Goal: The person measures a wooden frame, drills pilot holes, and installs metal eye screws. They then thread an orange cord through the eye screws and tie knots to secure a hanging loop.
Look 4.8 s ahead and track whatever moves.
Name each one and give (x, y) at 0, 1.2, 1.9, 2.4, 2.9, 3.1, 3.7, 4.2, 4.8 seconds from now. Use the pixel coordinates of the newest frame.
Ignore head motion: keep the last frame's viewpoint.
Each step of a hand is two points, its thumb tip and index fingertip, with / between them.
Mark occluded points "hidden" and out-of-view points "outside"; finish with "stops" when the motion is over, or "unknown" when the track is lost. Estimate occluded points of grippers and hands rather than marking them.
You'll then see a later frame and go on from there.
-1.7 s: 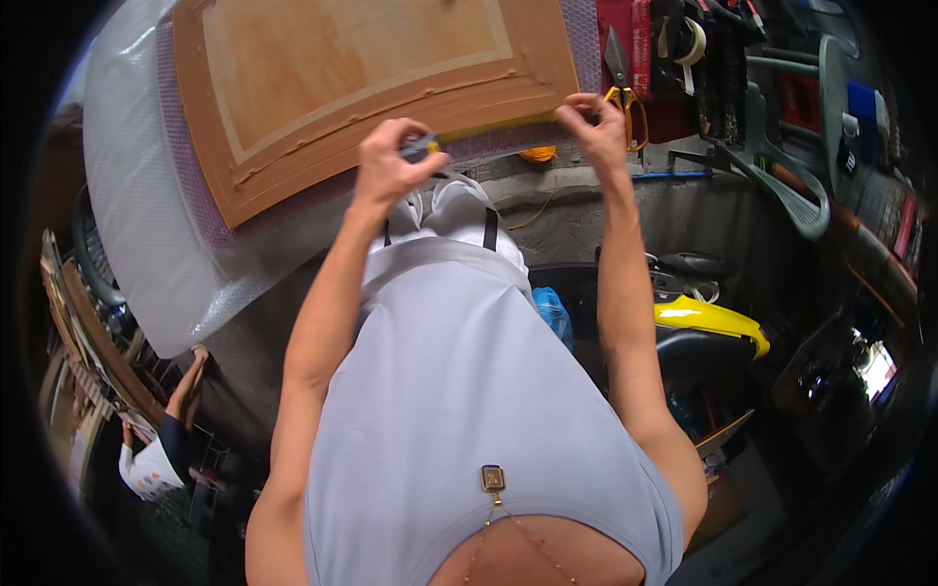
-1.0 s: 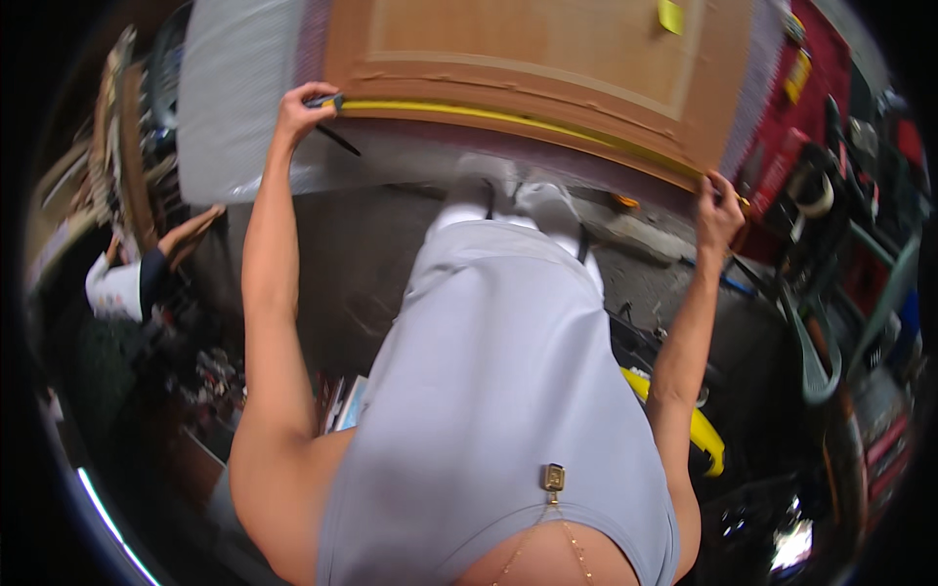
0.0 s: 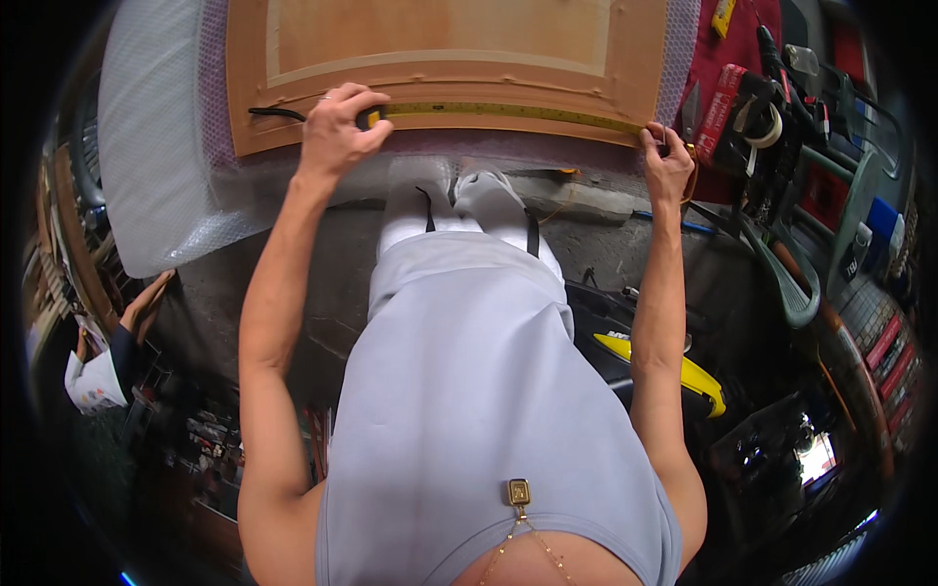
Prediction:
yellow and grey tape measure: (369, 116) (413, 115) (426, 110) outside outside outside outside outside outside
thin metal bit: hidden (559, 129) (573, 121) outside outside outside outside outside outside
left hand: (380, 117)/(383, 100) (426, 108)/(423, 103) (422, 106)/(428, 102) outside outside stops
right hand: (645, 131)/(651, 124) (567, 147)/(566, 132) (583, 127)/(577, 120) outside outside outside outside outside outside

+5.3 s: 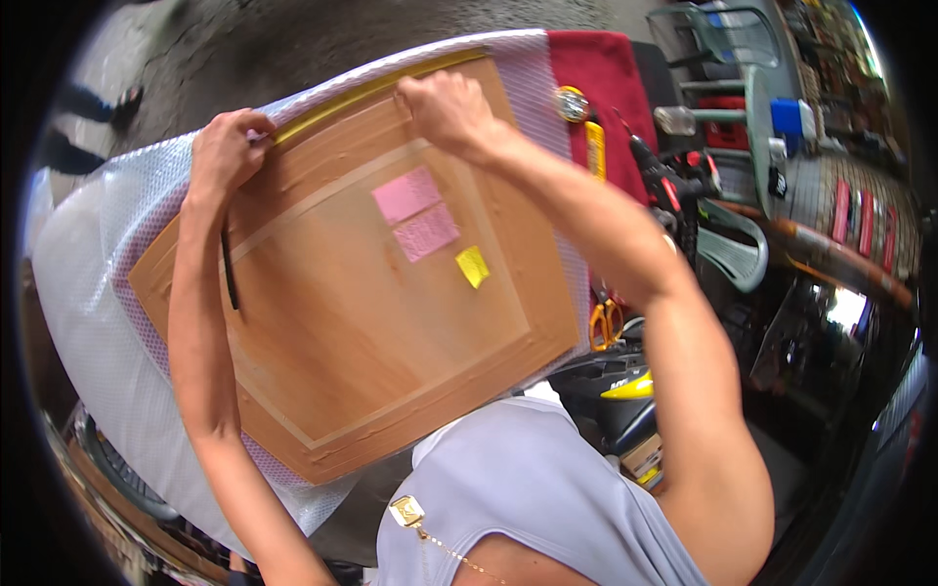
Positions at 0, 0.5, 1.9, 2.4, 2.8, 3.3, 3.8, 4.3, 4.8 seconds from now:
yellow and grey tape measure: (258, 139) (574, 195) (616, 202) stops
thin metal bit: (505, 121) (600, 161) (610, 166) stops
black and red cordless drill: (668, 183) (668, 183) (697, 262) (488, 381) (455, 376) (481, 377) stops
yellow lid of screws: (570, 104) (570, 104) (570, 104) (570, 104) (570, 104) (562, 108) (563, 105) (616, 121) (619, 122)
left hand: (265, 142)/(275, 120) (616, 176)/(569, 91) (361, 253)/(336, 236) (431, 188)/(439, 171) (550, 113)/(559, 99) (544, 102)/(547, 100) (547, 90)/(546, 85) (547, 93)/(548, 86) (550, 96)/(561, 84)
right hand: (418, 103)/(416, 104) (611, 202)/(615, 188) (713, 263)/(716, 247) (517, 370)/(507, 356) (476, 364)/(458, 345) (613, 181)/(615, 159) (550, 121)/(537, 87) (606, 134)/(604, 104) (616, 122)/(613, 107)

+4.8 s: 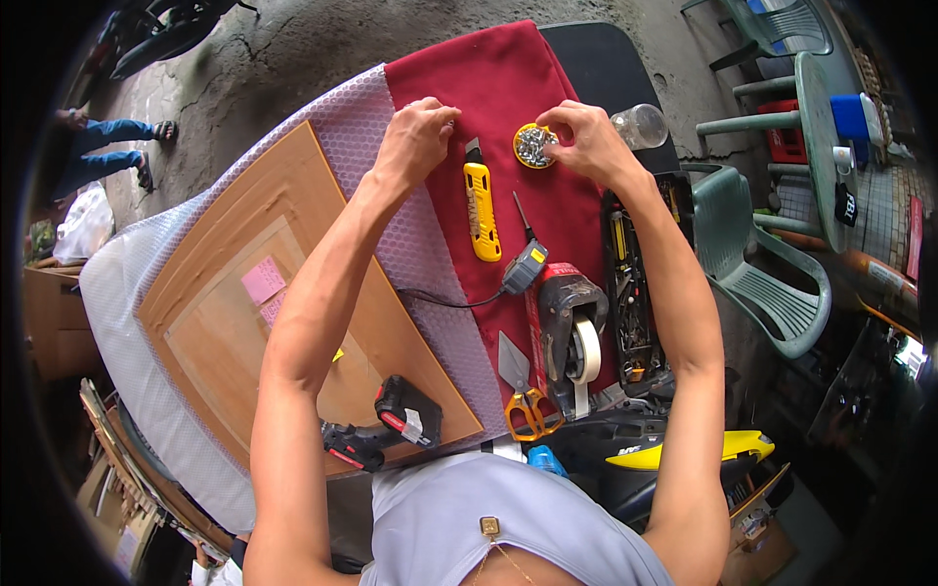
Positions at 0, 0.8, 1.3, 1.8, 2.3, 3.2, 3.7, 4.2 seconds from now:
small metal ring hanger: hidden hidden hidden hidden hidden (268, 423) (273, 434) (290, 457)
small silver screw: hidden hidden hidden hidden hidden (276, 394) (274, 442) (291, 458)
left hand: (447, 130)/(460, 110) (410, 89)/(423, 91) (473, 122)/(453, 113) (295, 313)/(293, 298) (257, 412)/(245, 397) (263, 425)/(268, 417) (272, 438)/(271, 432) (296, 463)/(288, 458)
right hand: (551, 144)/(544, 122) (542, 132)/(544, 125) (581, 108)/(570, 110) (461, 400)/(451, 382) (284, 434)/(276, 429) (280, 393)/(275, 387) (276, 445)/(276, 440) (291, 464)/(293, 458)

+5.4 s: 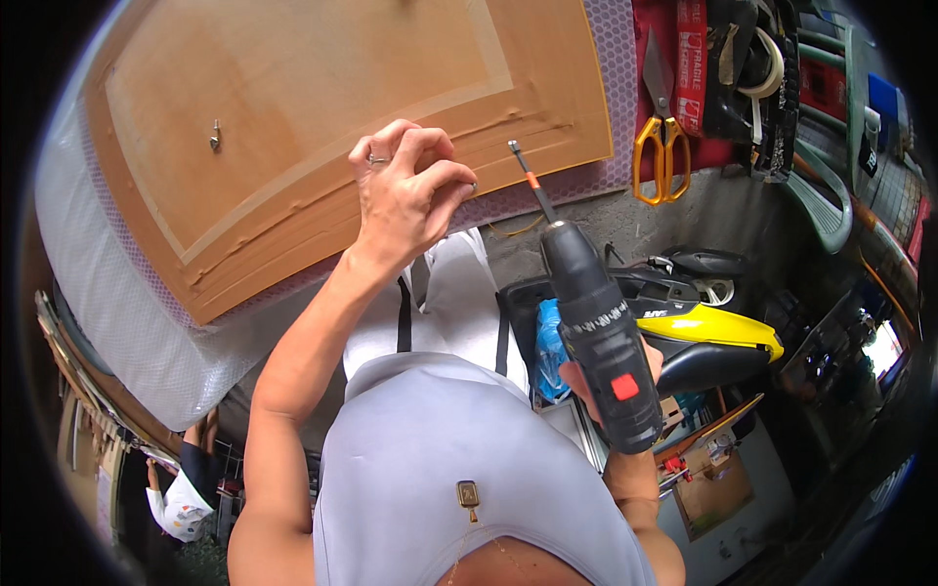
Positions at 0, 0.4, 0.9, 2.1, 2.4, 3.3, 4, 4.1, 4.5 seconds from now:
black and red cordless drill: (604, 344) (593, 343) (599, 344) (589, 351) (585, 344) (622, 353) (342, 104) (325, 108) (325, 108)
small metal ring hanger: (214, 142) (214, 142) (214, 142) (214, 142) (214, 142) (214, 142) (219, 144) (221, 144) (177, 145)
small silver screw: (475, 188) (479, 178) (483, 181) hidden hidden (469, 166) hidden hidden hidden
left hand: (465, 189)/(464, 181) (471, 186)/(464, 176) (474, 186)/(470, 178) (464, 185)/(479, 170) (463, 185)/(477, 173) (438, 158)/(435, 143) (231, 152)/(228, 147) (230, 153)/(229, 151) (184, 156)/(189, 154)
right hand: (564, 360)/(591, 330) (566, 369)/(579, 340) (597, 363)/(607, 292) (561, 375)/(596, 281) (564, 370)/(592, 268) (646, 352)/(613, 257) (385, 100)/(301, 62) (310, 103)/(249, 79) (266, 131)/(256, 124)

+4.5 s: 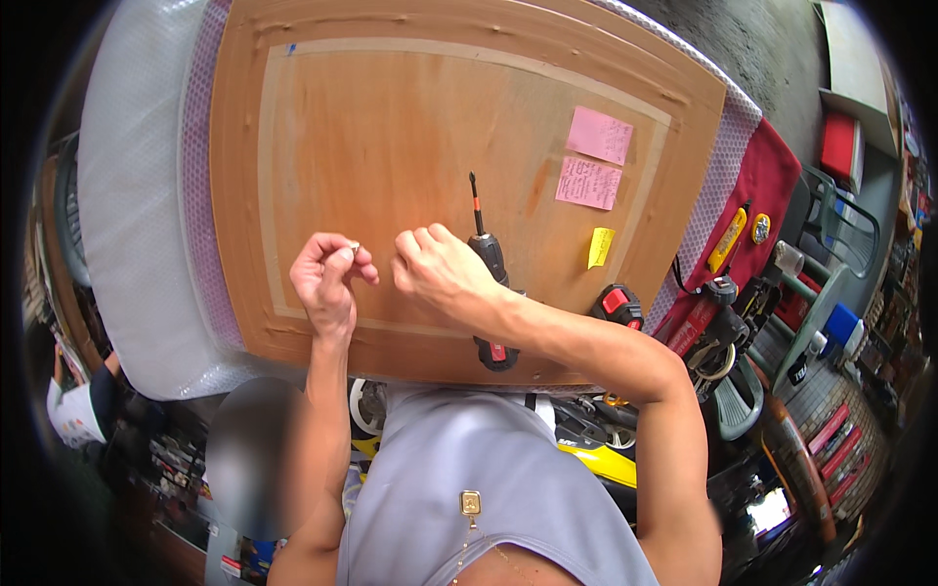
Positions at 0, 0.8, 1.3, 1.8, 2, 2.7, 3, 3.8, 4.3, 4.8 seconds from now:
black and red cordless drill: (495, 315) (495, 315) (495, 315) (495, 315) (495, 315) (694, 317) (767, 236) (768, 164) (773, 149) (788, 62)
small metal ring hanger: (355, 249) (368, 259) (443, 260) (517, 216) (594, 77) hidden hidden hidden hidden (626, 32)
small silver screw: hidden hidden (449, 261) (520, 215) hidden hidden hidden hidden hidden (629, 32)
left hand: (345, 249)/(349, 250) (361, 262)/(361, 253) (425, 263)/(424, 252) (491, 217)/(499, 201) (575, 75)/(580, 65) (608, 31)/(605, 26) (613, 33)/(602, 26) (627, 38)/(609, 30) (627, 36)/(611, 30) (624, 40)/(620, 27)
right hand: (422, 275)/(416, 263) (403, 272)/(396, 262) (460, 268)/(451, 255) (520, 232)/(543, 192) (524, 329)/(538, 271) (679, 353)/(695, 293) (730, 288)/(742, 248) (735, 208)/(739, 183) (758, 204)/(761, 172) (799, 132)/(780, 84)

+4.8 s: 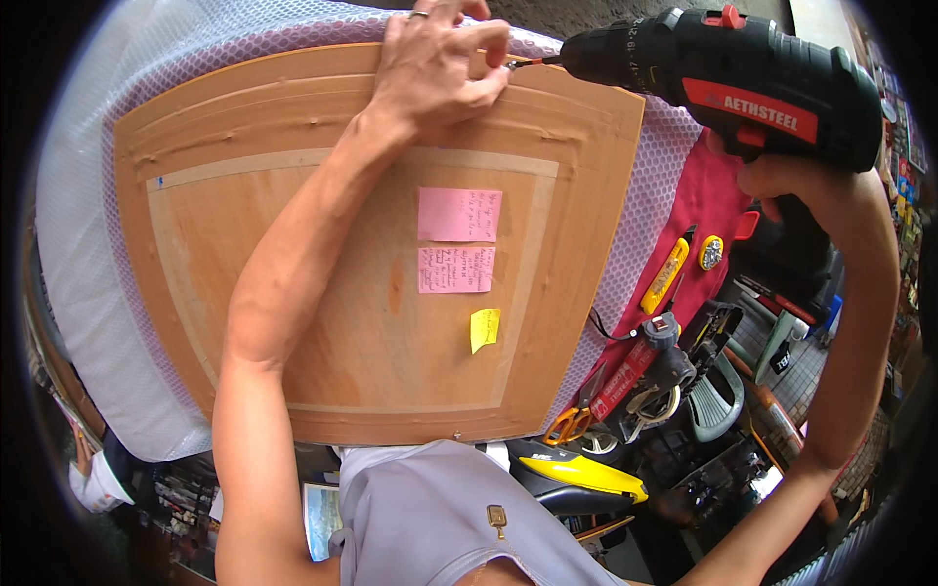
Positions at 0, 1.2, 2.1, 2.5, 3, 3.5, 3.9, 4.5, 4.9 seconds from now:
black and red cordless drill: (747, 88) (753, 59) (795, 366) (709, 377) (700, 374) stops
coil of orange cord: hidden hidden hidden hidden hidden hidden (503, 322) (489, 269) (519, 384)
left hand: (512, 75)/(508, 58) (534, 79)/(515, 40) (497, 57)/(490, 27) (409, 180)/(389, 129) (416, 323)/(411, 291) (368, 369)/(371, 344) (366, 420)/(381, 409) (394, 425)/(437, 443) (409, 459)/(436, 444)
right hand: (755, 198)/(735, 119) (775, 169)/(756, 125) (773, 361)/(813, 322) (710, 383)/(727, 367) (685, 411)/(699, 387) (490, 443)/(499, 441) (431, 374)/(431, 374) (422, 291)/(426, 290) (413, 429)/(412, 426)

